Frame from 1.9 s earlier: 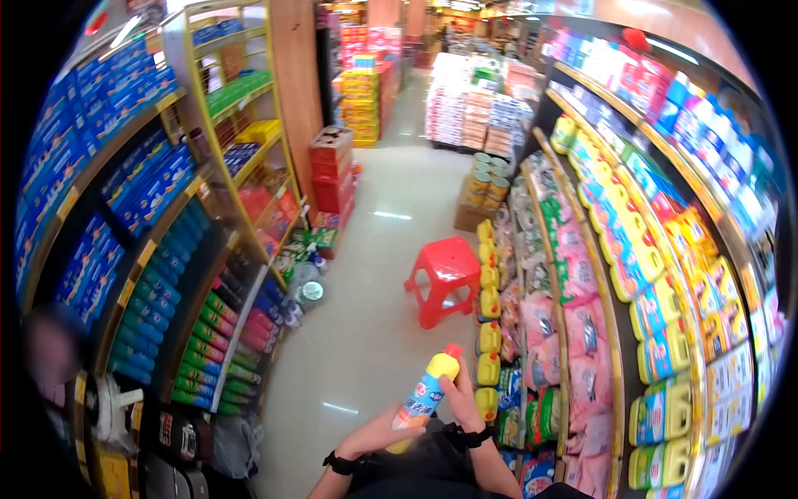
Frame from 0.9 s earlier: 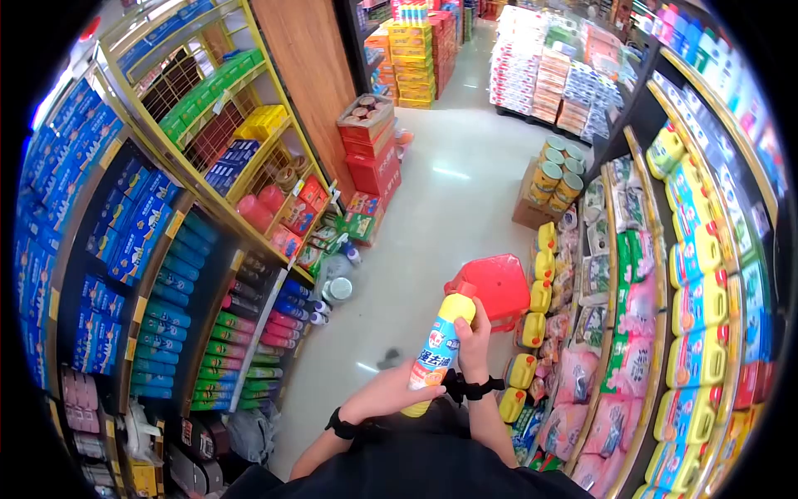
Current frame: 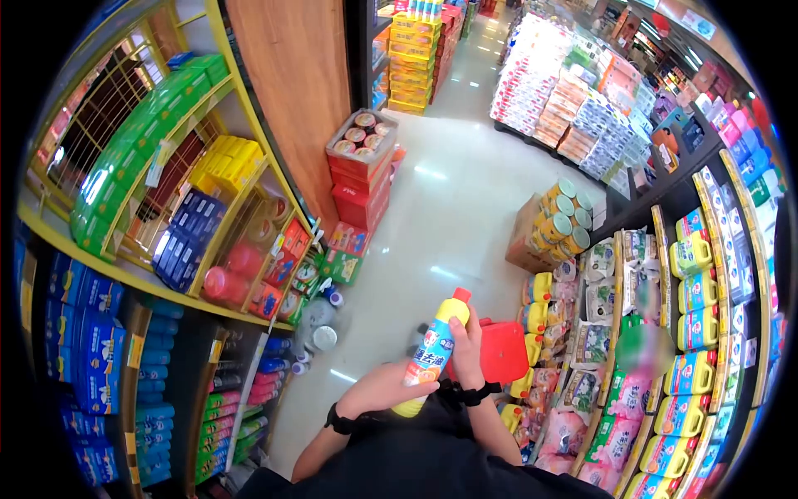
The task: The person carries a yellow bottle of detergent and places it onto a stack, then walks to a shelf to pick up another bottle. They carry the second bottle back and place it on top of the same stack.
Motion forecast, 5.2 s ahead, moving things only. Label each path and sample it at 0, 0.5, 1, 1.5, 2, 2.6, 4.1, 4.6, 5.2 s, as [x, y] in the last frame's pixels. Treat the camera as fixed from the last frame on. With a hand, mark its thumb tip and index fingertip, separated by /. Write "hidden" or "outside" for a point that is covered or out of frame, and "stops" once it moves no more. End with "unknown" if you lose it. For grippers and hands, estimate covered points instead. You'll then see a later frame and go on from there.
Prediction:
yellow detergent bottle with red cap: [435, 351] [503, 192] [530, 144] [505, 76] [508, 61] [524, 46] [496, 11] [492, 4] outside
left hand: [438, 387]/[427, 371] [502, 235]/[477, 232] [531, 170]/[508, 179] [506, 91]/[493, 104] [509, 74]/[496, 87] [519, 58]/[513, 67] [496, 20]/[489, 22] [494, 16]/[487, 13] [471, 5]/[465, 4]
right hand: [451, 317]/[451, 303] [498, 187]/[496, 178] [535, 153]/[532, 152] [518, 90]/[516, 92] [513, 72]/[512, 74] [525, 53]/[522, 56] [493, 21]/[491, 23] [491, 14]/[488, 14] [469, 5]/[469, 6]

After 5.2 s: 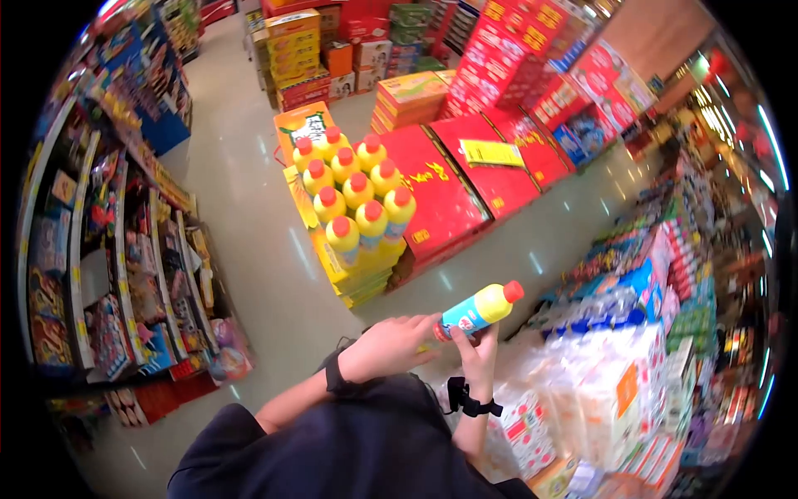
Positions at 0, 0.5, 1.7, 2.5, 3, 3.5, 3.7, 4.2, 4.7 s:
yellow detergent bottle with red cap: [469, 316] [455, 190] [370, 134] [356, 144] [358, 140] [358, 140] [358, 140] [358, 140] hidden
left hand: [439, 351]/[438, 317] [350, 294]/[339, 300] [296, 219]/[298, 220] [303, 227]/[306, 229] [321, 270]/[319, 272] [351, 294]/[345, 298] [358, 326]/[351, 326] [371, 454]/[364, 448] outside/[378, 497]
right hand: [454, 327]/[475, 304] [453, 206]/[467, 188] [378, 158]/[362, 141] [370, 170]/[354, 156] [375, 173]/[364, 158] [428, 187]/[420, 183] [430, 203]/[426, 203] [407, 325]/[406, 323] [338, 370]/[338, 370]

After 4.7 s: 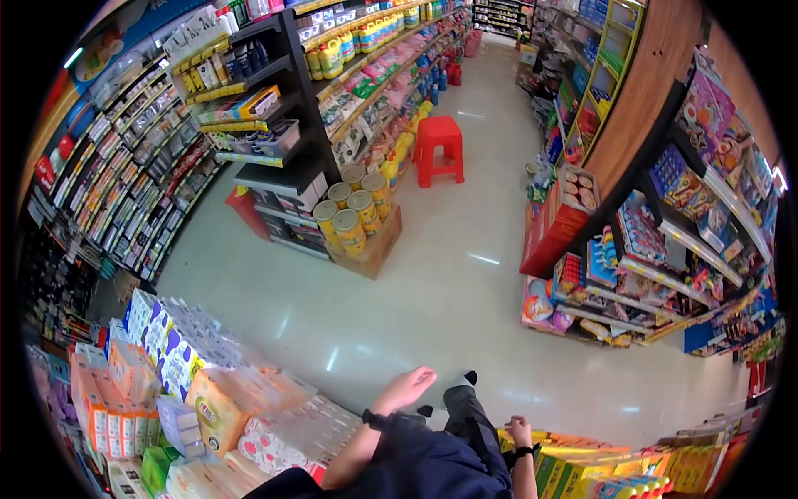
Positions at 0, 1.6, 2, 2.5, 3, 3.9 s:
left hand: [434, 376]/[433, 373] [416, 230]/[416, 240] [440, 188]/[437, 196] [427, 205]/[424, 208] [450, 156]/[449, 164] [469, 112]/[467, 117]
right hand: [513, 418]/[510, 416] [522, 296]/[523, 299] [518, 238]/[518, 241] [516, 212]/[519, 216] [518, 171]/[517, 176] [535, 150]/[534, 153]

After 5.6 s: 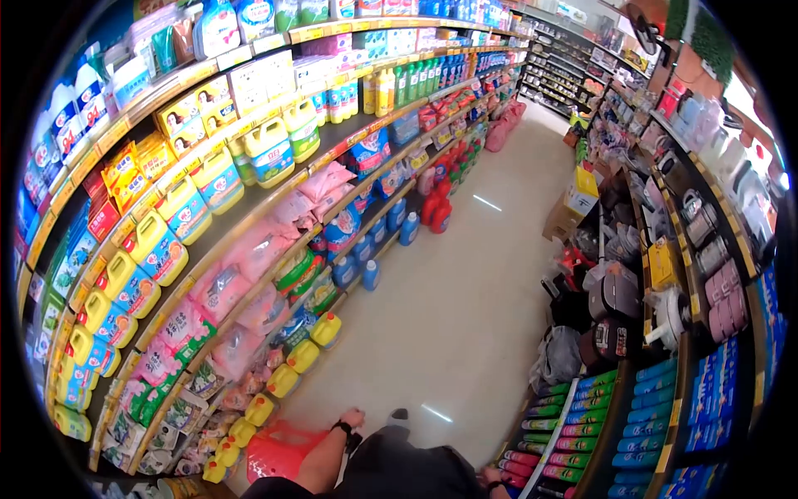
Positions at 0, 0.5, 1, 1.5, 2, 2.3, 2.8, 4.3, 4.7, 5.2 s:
yellow detergent bottle with red cap: hidden hidden hidden hidden [340, 107] [340, 107] [340, 107] [346, 106] [358, 110] [370, 120]
left hand: [364, 413]/[363, 417] [357, 411]/[355, 419] [370, 351]/[367, 359] [385, 316]/[383, 323] [366, 254]/[365, 263] [367, 174]/[365, 179] [349, 110]/[342, 109] [345, 120]/[336, 114] [363, 116]/[351, 109] [387, 128]/[373, 129]
right hand: [480, 468]/[479, 469] [480, 406]/[479, 408] [477, 343]/[480, 343] [482, 324]/[483, 324] [473, 281]/[473, 285] [422, 185]/[420, 188] [358, 96]/[355, 92] [353, 104]/[350, 95] [368, 98]/[365, 93] [377, 108]/[367, 105]

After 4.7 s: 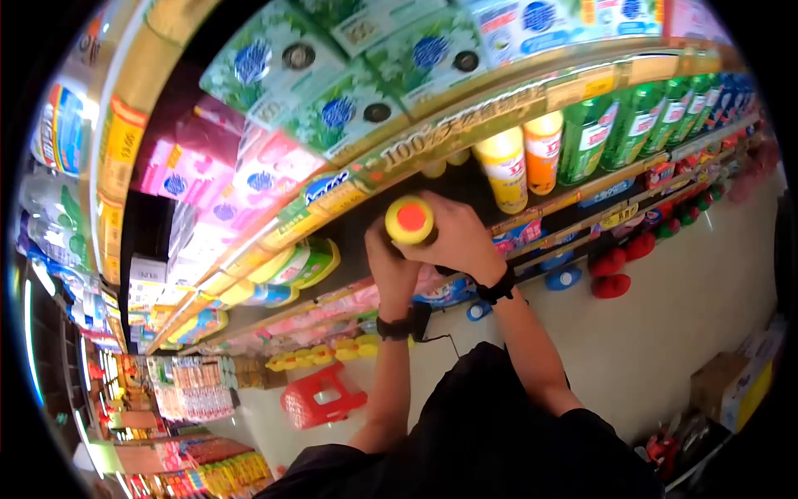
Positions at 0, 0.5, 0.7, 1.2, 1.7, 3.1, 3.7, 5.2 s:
yellow detergent bottle with red cap: [410, 223] [386, 311] [366, 375] [349, 478] [328, 455] [262, 473] [271, 497] outside
left hand: [422, 238]/[392, 218] [408, 357]/[377, 344] [397, 418]/[373, 406] outside/[371, 491] [363, 492]/[344, 475] [274, 485]/[277, 482] outside outside
right hand: [402, 241]/[413, 203] [364, 342]/[359, 304] [347, 398]/[337, 366] outside/[313, 475] [306, 476]/[280, 437] [245, 477]/[236, 468] outside outside

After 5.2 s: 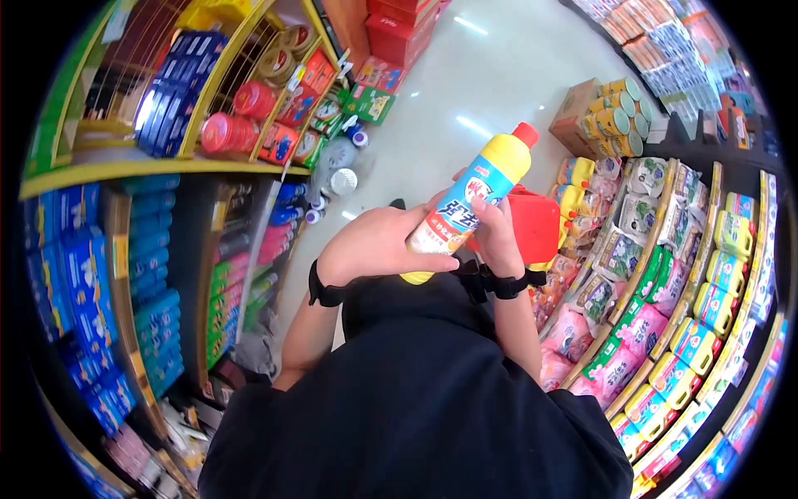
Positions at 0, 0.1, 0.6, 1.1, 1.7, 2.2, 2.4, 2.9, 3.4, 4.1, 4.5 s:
yellow detergent bottle with red cap: [469, 203] [476, 189] [543, 86] [611, 64] [614, 5] outside outside outside outside hidden hidden
left hand: [452, 267]/[439, 222] [451, 246]/[437, 213] [526, 130]/[503, 113] [608, 85]/[584, 75] [605, 11]/[588, 8] outside outside outside outside outside outside
right hand: [475, 199]/[461, 179] [481, 186]/[468, 165] [548, 82]/[528, 74] [621, 60]/[601, 54] [619, 0]/[606, 2] outside outside outside outside unknown

